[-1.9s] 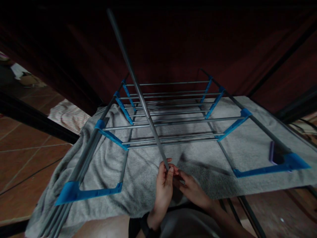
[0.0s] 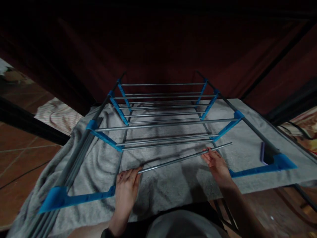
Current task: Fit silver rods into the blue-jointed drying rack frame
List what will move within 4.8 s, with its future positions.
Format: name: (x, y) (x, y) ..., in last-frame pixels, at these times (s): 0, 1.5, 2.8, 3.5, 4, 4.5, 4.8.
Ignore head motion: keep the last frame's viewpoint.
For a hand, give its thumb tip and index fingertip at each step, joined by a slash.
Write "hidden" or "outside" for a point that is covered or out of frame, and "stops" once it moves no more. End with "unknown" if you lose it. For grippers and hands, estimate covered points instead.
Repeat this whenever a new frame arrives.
silver metal rod: (182, 159) (168, 160) (139, 154) (118, 150) (112, 145) (107, 132) (100, 124)
left hand: (139, 174)/(142, 170) (144, 160)/(143, 160) (151, 153)/(147, 150) (156, 155)/(152, 151) (158, 156)/(155, 152) (164, 160)/(161, 156) (169, 165)/(167, 162)
right hand: (208, 150)/(211, 152) (200, 155)/(201, 158) (205, 161)/(204, 159) (195, 162)/(193, 167) (190, 165)/(187, 172) (182, 167)/(182, 182) (179, 169)/(176, 181)

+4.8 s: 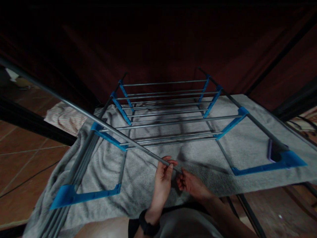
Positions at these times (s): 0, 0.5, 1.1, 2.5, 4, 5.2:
silver metal rod: (104, 124) (101, 99) (155, 92) (184, 155) (185, 155) (179, 154)
left hand: (172, 163)/(170, 160) (175, 166)/(171, 161) (160, 169)/(159, 163) (143, 183)/(147, 176) (135, 167)/(131, 166) (144, 157)/(139, 157)
right hand: (182, 167)/(180, 179) (178, 170)/(175, 174) (190, 157)/(189, 157) (214, 140)/(211, 141) (215, 148)/(216, 148) (219, 148)/(220, 150)

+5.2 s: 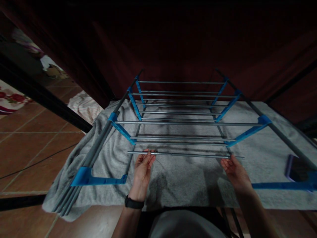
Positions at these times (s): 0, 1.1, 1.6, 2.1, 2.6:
silver metal rod: (186, 155) (183, 152) (174, 149) (174, 148) (171, 148)
left hand: (152, 152)/(147, 152) (153, 147)/(150, 147) (148, 147)/(143, 150) (150, 147)/(146, 151) (154, 147)/(151, 151)
right hand: (230, 155)/(230, 158) (230, 156)/(231, 156) (229, 147)/(231, 149) (231, 141)/(233, 146) (230, 143)/(232, 143)

